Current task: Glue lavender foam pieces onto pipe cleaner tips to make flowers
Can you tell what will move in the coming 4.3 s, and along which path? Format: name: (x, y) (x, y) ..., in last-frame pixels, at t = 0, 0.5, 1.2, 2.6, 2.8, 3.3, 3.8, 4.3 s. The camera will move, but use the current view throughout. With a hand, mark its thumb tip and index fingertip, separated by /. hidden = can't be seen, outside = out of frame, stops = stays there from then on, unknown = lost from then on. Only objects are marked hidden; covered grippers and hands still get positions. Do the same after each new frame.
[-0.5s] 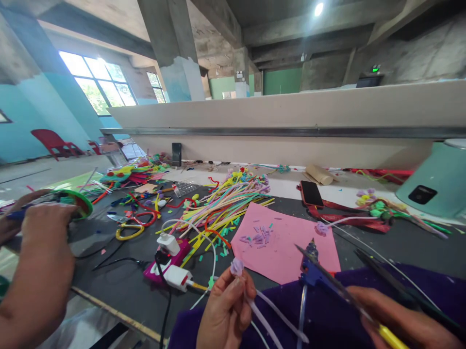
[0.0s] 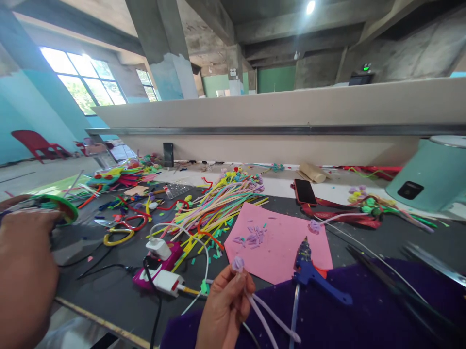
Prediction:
lavender pipe cleaner flower: (239, 267) (267, 288) (264, 292) (262, 287) (263, 288) stops
left hand: (247, 271)/(246, 281) (270, 293)/(263, 302) (268, 300)/(265, 310) (263, 293)/(259, 305) (265, 294)/(262, 308) (265, 294)/(262, 306) (264, 293)/(263, 313) (263, 294)/(262, 312)

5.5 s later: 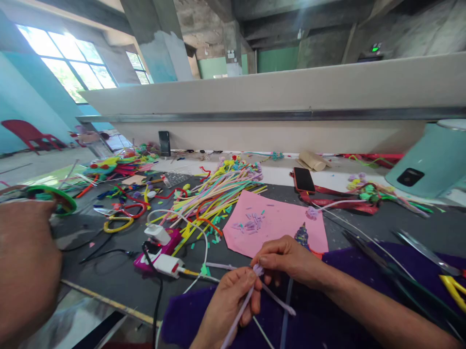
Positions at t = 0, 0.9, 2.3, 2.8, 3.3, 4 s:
lavender pipe cleaner flower: (258, 270) (257, 273) (258, 275) (258, 278) (257, 280) (259, 277)
right hand: (259, 262)/(252, 270) (257, 266)/(253, 274) (257, 265)/(256, 276) (258, 268)/(258, 277) (260, 272)/(258, 280) (256, 262)/(256, 278)

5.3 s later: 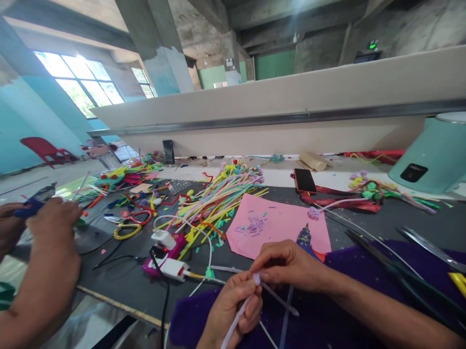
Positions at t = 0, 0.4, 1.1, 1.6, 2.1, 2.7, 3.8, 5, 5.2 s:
lavender pipe cleaner flower: (256, 279) (254, 272) (256, 255) (254, 259) (251, 261) (248, 257) (249, 267) stops
left hand: (255, 281)/(259, 291) (254, 275)/(256, 287) (256, 266)/(251, 248) (256, 268)/(243, 244) (260, 272)/(261, 263) (241, 256)/(251, 249) (247, 258)/(251, 258) (249, 261)/(255, 258) (251, 263)/(254, 261)
right hand: (261, 280)/(253, 276) (261, 266)/(252, 260) (253, 274)/(257, 282) (254, 272)/(261, 282) (264, 278)/(257, 293) (256, 270)/(263, 285) (257, 279)/(259, 293) (255, 269)/(261, 281) (256, 270)/(263, 283)

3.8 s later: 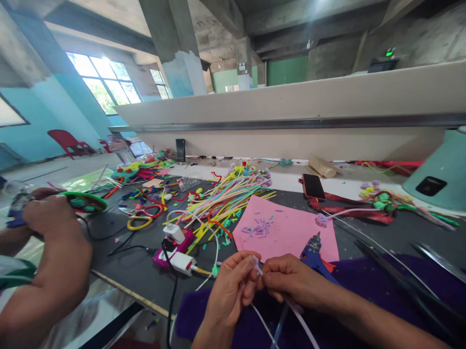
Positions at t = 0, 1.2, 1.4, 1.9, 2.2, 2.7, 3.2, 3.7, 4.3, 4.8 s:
lavender pipe cleaner flower: (257, 266) (259, 266) (258, 266) (259, 267) (258, 267) (259, 266) (262, 254) (265, 253) (274, 262) (277, 260)
left hand: (255, 257)/(259, 258) (257, 260)/(262, 258) (259, 263)/(261, 260) (261, 264)/(260, 263) (262, 265)/(260, 263) (260, 263)/(261, 259) (268, 268)/(268, 266) (266, 268)/(264, 278) (268, 279)/(268, 293) (267, 273)/(271, 288)
right hand: (264, 278)/(265, 293) (263, 269)/(268, 281) (263, 270)/(270, 283) (265, 273)/(270, 284) (265, 273)/(269, 284) (265, 274)/(269, 285) (266, 259)/(270, 271) (267, 262)/(268, 268) (282, 279)/(265, 253) (281, 274)/(269, 253)

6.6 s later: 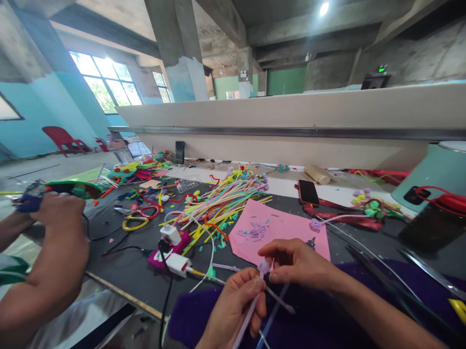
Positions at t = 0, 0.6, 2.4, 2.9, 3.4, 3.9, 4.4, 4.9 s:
lavender pipe cleaner flower: (264, 268) (271, 281) hidden hidden (257, 259) (270, 248) (275, 255) (274, 259)
brown water bottle with red lid: (433, 225) (433, 225) (362, 177) (334, 174) stops
left hand: (263, 276)/(263, 289) (266, 288)/(270, 304) unknown
right hand: (271, 283)/(259, 259) (272, 299)/(261, 286) (359, 167)/(371, 153) (327, 168)/(337, 153) (330, 204)/(326, 208) (277, 229)/(270, 235) (276, 242)/(267, 251) (276, 249)/(270, 260)

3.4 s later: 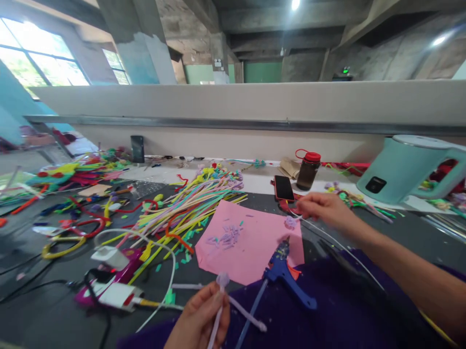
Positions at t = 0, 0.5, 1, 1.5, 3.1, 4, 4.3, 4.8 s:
yellow-handled scissors: (407, 273) (407, 273) (407, 273) (407, 273) hidden hidden (252, 293) (246, 308)
lavender pipe cleaner flower: (223, 281) (237, 267) (243, 273) (243, 279) (237, 277) (226, 287) (208, 286) (216, 285)
left hand: (227, 286)/(227, 300) (238, 278)/(236, 290) (244, 286)/(244, 296) (247, 286)/(249, 295) (240, 282)/(239, 295) (237, 295)/(233, 301) (218, 292)/(220, 287) (229, 297)/(229, 296)
right hand: (303, 205)/(300, 209) (244, 244)/(237, 252) (244, 260)/(234, 271) (244, 268)/(237, 281) unknown

